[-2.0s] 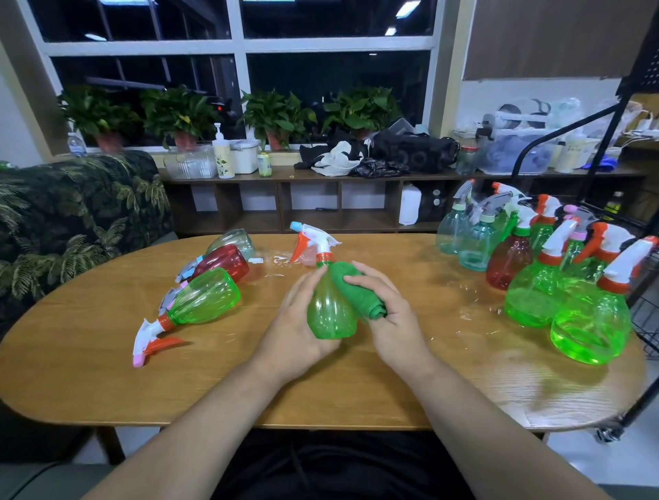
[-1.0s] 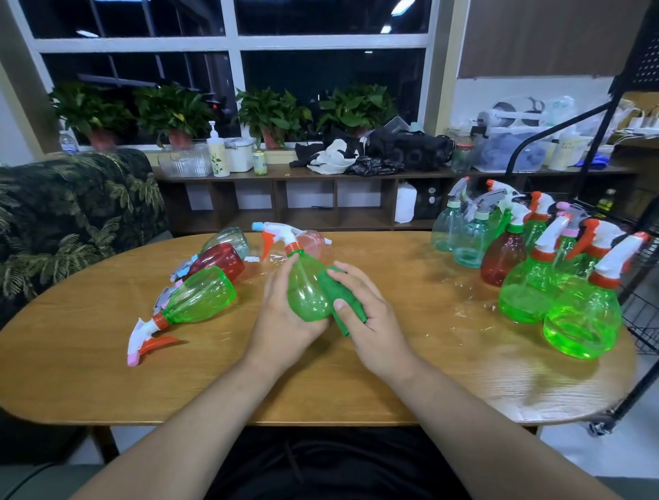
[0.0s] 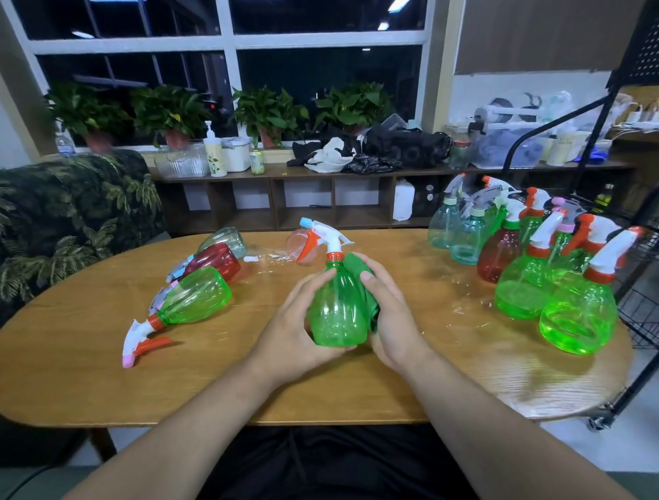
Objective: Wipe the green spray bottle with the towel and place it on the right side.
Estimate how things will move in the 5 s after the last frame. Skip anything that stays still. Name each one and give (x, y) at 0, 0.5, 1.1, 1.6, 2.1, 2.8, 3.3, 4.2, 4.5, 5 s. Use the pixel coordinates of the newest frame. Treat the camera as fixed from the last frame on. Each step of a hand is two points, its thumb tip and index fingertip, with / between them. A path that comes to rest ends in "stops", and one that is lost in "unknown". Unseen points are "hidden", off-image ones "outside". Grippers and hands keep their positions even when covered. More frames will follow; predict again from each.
green spray bottle with blue nozzle tip: (338, 302) (333, 304) (316, 290) (343, 301) (337, 304) (308, 286) (325, 296) (336, 300) (324, 295) (308, 289)
green towel: (364, 289) (357, 290) (346, 296) (372, 289) (365, 294) (334, 298) (357, 294) (366, 299) (358, 302) (333, 298)
left hand: (356, 345)/(334, 272) (350, 337)/(330, 269) (336, 324)/(309, 262) (361, 352)/(336, 270) (358, 347)/(333, 267) (335, 315)/(295, 256) (350, 337)/(318, 263) (354, 345)/(332, 268) (347, 336)/(316, 268) (333, 319)/(300, 265)
right hand: (359, 276)/(350, 258) (347, 285)/(344, 262) (339, 292)/(334, 266) (368, 274)/(355, 257) (360, 281)/(347, 265) (326, 308)/(318, 279) (353, 284)/(347, 261) (362, 282)/(343, 274) (355, 284)/(342, 272) (326, 308)/(320, 274)

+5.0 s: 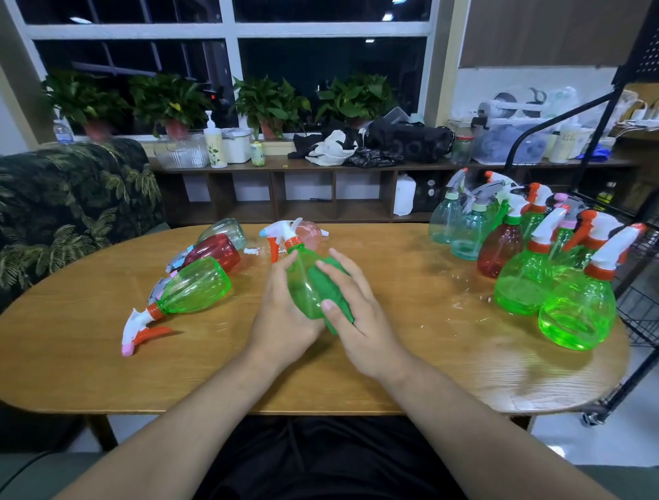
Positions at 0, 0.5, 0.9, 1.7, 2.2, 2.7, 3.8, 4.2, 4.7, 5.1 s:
green spray bottle with blue nozzle tip: (308, 280) (345, 294) (340, 300) (307, 281) (335, 291) (343, 303) (311, 277) (330, 288) (342, 295) (333, 294)
green towel: (333, 290) (374, 284) (365, 285) (332, 291) (364, 290) (367, 286) (351, 290) (359, 283) (369, 283) (351, 273)
left hand: (332, 310)/(300, 256) (363, 345)/(337, 264) (360, 342)/(339, 265) (327, 313)/(300, 251) (357, 337)/(329, 259) (361, 345)/(339, 266) (340, 310)/(299, 249) (355, 328)/(316, 255) (357, 337)/(331, 259) (350, 331)/(329, 261)
right hand: (325, 299)/(319, 265) (371, 269)/(354, 254) (362, 274)/(350, 256) (323, 304)/(314, 274) (361, 272)/(345, 260) (361, 273)/(355, 257) (344, 281)/(341, 253) (358, 274)/(346, 253) (364, 274)/(352, 254) (350, 276)/(342, 255)

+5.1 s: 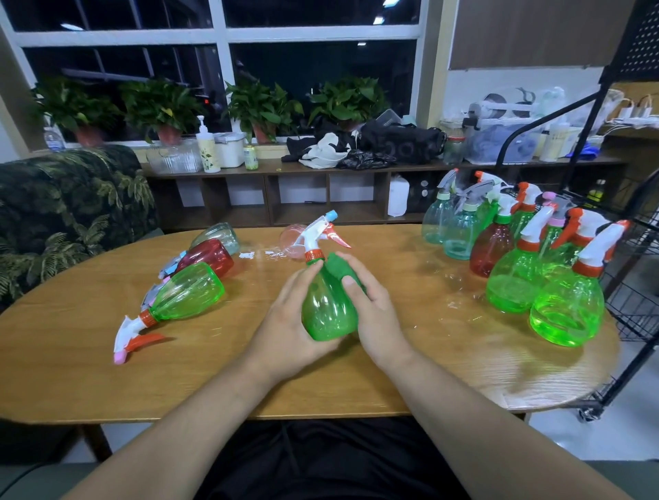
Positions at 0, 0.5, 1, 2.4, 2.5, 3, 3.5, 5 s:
green spray bottle with blue nozzle tip: (325, 297) (291, 280) (319, 289) (320, 291) (329, 295) (331, 304) (310, 282) (334, 287)
green towel: (343, 275) (322, 284) (346, 284) (347, 286) (356, 285) (349, 278) (348, 294) (360, 278)
left hand: (343, 333)/(321, 264) (322, 308)/(288, 251) (343, 324)/(309, 258) (343, 328)/(312, 260) (350, 339)/(321, 263) (349, 342)/(328, 267) (337, 321)/(299, 253) (339, 294)/(333, 258)
right hand: (342, 279)/(334, 257) (319, 301)/(306, 278) (346, 276)/(335, 255) (347, 274)/(333, 259) (352, 272)/(337, 258) (345, 282)/(340, 256) (345, 278)/(335, 265) (355, 279)/(350, 253)

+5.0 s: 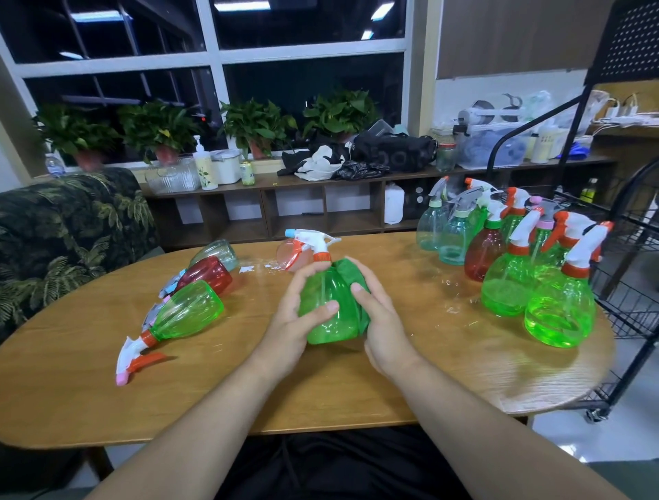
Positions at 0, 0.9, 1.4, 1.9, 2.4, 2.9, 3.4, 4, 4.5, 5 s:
green spray bottle with blue nozzle tip: (329, 299) (311, 254) (301, 247) (329, 288) (329, 298) (331, 308) (337, 306) (324, 296) (334, 292) (321, 295)
green towel: (355, 289) (361, 281) (372, 283) (360, 288) (372, 244) (319, 255) (360, 235) (366, 250) (369, 287) (361, 289)
left hand: (334, 306)/(328, 271) (337, 252)/(308, 240) (322, 253)/(301, 231) (347, 291)/(322, 262) (343, 306)/(304, 256) (347, 308)/(322, 273) (343, 309)/(322, 270) (326, 297)/(311, 271) (326, 288)/(322, 270) (342, 301)/(311, 270)
right hand: (350, 290)/(344, 265) (363, 282)/(365, 261) (384, 281)/(369, 271) (363, 282)/(355, 264) (368, 248)/(376, 217) (331, 271)/(306, 258) (355, 230)/(348, 213) (366, 250)/(354, 227) (366, 283)/(368, 261) (362, 287)/(366, 262)

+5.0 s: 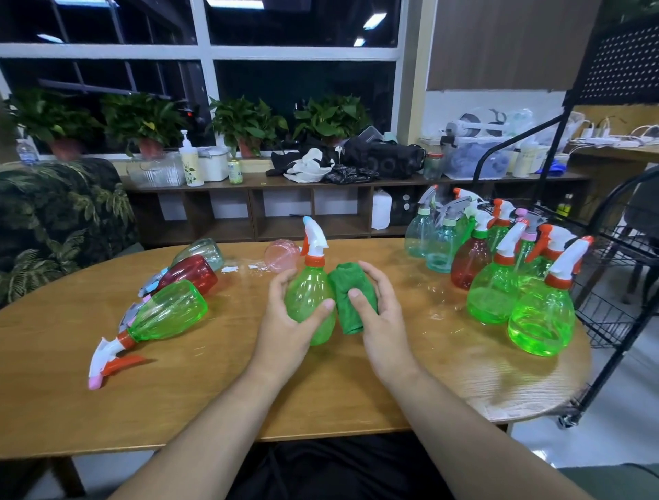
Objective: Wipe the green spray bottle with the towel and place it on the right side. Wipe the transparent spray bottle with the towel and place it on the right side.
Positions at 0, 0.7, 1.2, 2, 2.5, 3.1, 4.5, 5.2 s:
green spray bottle with blue nozzle tip: (311, 299) (310, 303) (317, 310) (305, 296) (332, 289) (379, 227) (392, 235) (392, 235)
green towel: (352, 294) (349, 302) (320, 249) (343, 265) (370, 295) (419, 251) (353, 257) (353, 295)
transparent pinkish spray bottle: (281, 256) (281, 256) (281, 256) (281, 256) (281, 256) (281, 256) (287, 250) (303, 280)
left hand: (333, 305)/(301, 273) (321, 294)/(302, 261) (326, 298)/(317, 267) (301, 285)/(289, 256) (344, 282)/(333, 271) (394, 229)/(378, 216) (299, 257)/(283, 242) (321, 306)/(293, 268)
right hand: (352, 292)/(357, 266) (343, 302)/(347, 273) (334, 269)/(309, 247) (347, 277)/(332, 251) (363, 290)/(365, 264) (424, 243)/(418, 239) (359, 243)/(349, 242) (357, 286)/(351, 278)

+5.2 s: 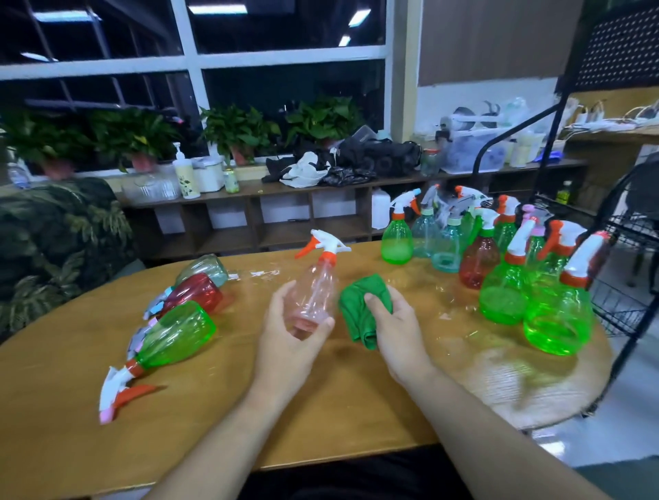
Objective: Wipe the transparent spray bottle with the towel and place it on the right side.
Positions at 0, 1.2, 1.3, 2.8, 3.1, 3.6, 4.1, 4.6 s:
green towel: (364, 307) (360, 313) (357, 313) (373, 318) (364, 319) (341, 324) (367, 315) (362, 327)
transparent pinkish spray bottle: (312, 295) (333, 330) (332, 330) (337, 329) (335, 330) (301, 315) (340, 330) (324, 324)
left hand: (333, 322)/(301, 284) (348, 369)/(334, 299) (348, 369)/(332, 297) (358, 375)/(334, 300) (359, 372)/(331, 295) (337, 342)/(300, 286) (364, 376)/(336, 297) (357, 361)/(321, 293)
right hand: (368, 297)/(361, 289) (356, 321)/(345, 291) (355, 323)/(342, 293) (377, 318)/(356, 293) (360, 310)/(346, 301) (332, 336)/(326, 322) (363, 304)/(353, 286) (352, 320)/(341, 303)

